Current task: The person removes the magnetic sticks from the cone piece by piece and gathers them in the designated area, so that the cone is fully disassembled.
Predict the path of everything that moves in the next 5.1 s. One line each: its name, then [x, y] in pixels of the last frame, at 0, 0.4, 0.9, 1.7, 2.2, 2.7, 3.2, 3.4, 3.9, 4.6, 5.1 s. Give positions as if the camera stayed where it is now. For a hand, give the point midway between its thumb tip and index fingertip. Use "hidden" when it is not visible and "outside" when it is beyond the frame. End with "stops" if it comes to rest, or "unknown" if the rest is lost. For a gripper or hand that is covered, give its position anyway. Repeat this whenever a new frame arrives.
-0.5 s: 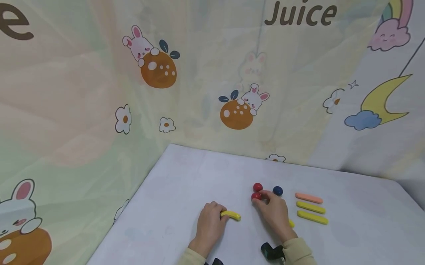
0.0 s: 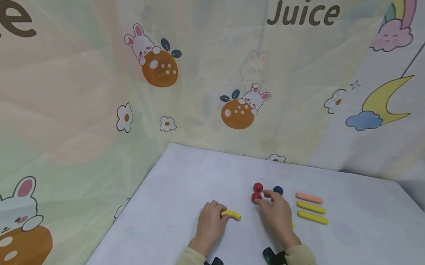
curved yellow magnetic stick: [232, 214] [237, 217] [242, 223] [259, 225] [284, 228] stops
dark blue magnetic ball: hidden [226, 217] [229, 222] [227, 221] [228, 220] [228, 221] [232, 224] [236, 228] [247, 233] [252, 233] [267, 221]
curved pink magnetic stick: hidden hidden hidden [220, 225] [220, 224] [220, 225] [223, 227] [227, 228] [236, 231] [238, 226] [236, 226]
left hand: [229, 215] [236, 219] [239, 222] [232, 224] [232, 223] [233, 223] [236, 227] [241, 231] [245, 234] [232, 228] [230, 228]
right hand: [261, 198] [245, 221] [249, 229] [265, 231] [292, 234] [294, 233] [265, 231] [250, 233] [247, 234] [250, 233] [267, 221]

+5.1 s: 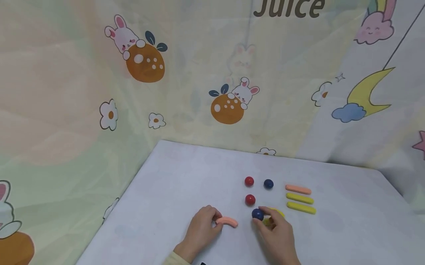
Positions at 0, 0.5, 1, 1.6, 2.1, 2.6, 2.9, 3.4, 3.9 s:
dark blue magnetic ball: [258, 214] [265, 195] stops
curved pink magnetic stick: [227, 221] [227, 221] [227, 221] [227, 221] [229, 222] [233, 226] [247, 232] [275, 234] [276, 235]
right hand: [258, 214] [268, 196] [265, 196] [268, 196] [247, 225] [242, 230] [257, 237] [286, 241] [288, 241]

